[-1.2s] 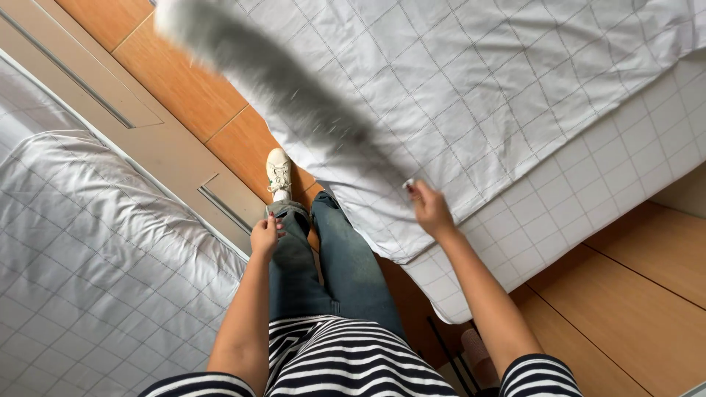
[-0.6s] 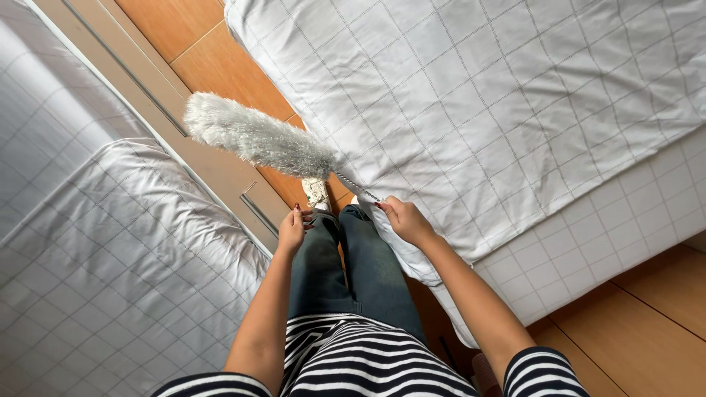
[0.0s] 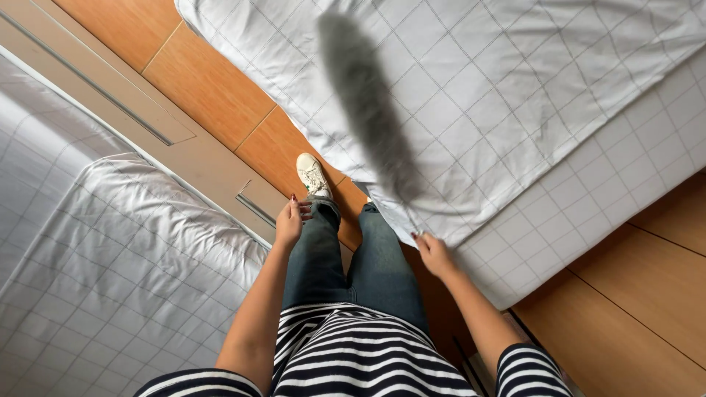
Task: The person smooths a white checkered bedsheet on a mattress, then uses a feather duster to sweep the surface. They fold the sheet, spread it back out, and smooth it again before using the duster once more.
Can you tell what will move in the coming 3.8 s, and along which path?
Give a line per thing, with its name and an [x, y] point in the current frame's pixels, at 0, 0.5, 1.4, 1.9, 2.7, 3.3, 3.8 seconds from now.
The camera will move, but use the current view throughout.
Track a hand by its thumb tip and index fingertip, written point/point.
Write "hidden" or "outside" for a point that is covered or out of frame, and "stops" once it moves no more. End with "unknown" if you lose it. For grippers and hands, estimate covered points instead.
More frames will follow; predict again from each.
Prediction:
gray feather duster: [386, 154] [551, 146] [591, 170] [585, 237] [607, 202] [520, 16] [662, 46]
left hand: [294, 196]/[310, 202] [344, 233]/[361, 235] [366, 224]/[374, 229] [428, 236]/[420, 232] [403, 116]/[406, 72] [461, 112]/[446, 27] [461, 110]/[434, 30]
right hand: [415, 236]/[417, 241] [537, 218]/[529, 236] [559, 249]/[543, 254] [539, 289]/[524, 296] [545, 236]/[524, 238] [518, 128]/[508, 126] [589, 97]/[575, 93]

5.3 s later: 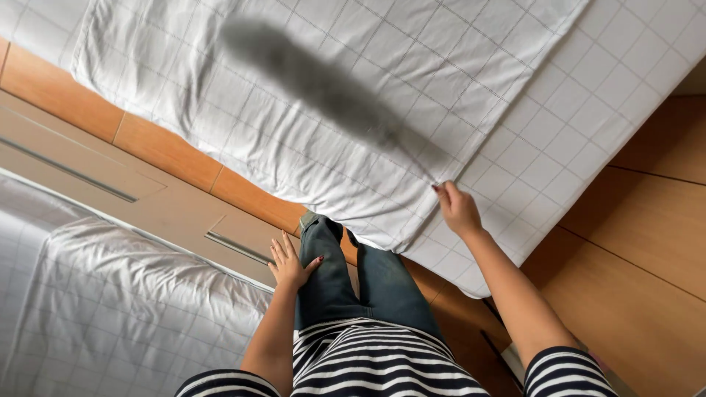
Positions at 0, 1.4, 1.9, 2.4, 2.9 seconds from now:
gray feather duster: [359, 116] [277, 194] [222, 193] [292, 72] [215, 193]
left hand: [323, 260]/[282, 233] [335, 282]/[291, 278] [300, 292]/[264, 293] [275, 275]/[243, 269] [272, 284]/[237, 271]
right hand: [436, 188]/[441, 196] [372, 234]/[370, 233] [304, 230]/[310, 229] [311, 140]/[314, 163] [301, 242]/[310, 250]

